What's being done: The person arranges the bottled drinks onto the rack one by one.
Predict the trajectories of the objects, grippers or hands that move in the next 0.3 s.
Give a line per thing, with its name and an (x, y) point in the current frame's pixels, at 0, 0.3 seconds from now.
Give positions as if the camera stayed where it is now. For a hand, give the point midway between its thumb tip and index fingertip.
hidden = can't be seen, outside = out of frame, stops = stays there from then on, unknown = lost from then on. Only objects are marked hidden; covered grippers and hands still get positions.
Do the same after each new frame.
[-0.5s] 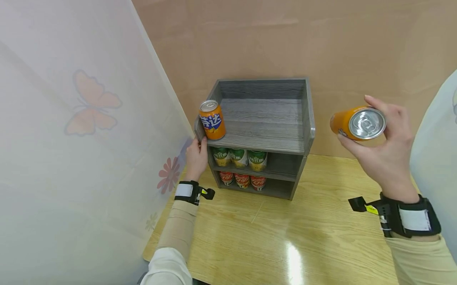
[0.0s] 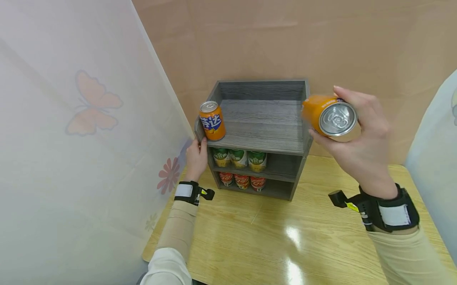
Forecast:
orange soda can: (329, 116) (296, 114)
right hand: (330, 110) (298, 112)

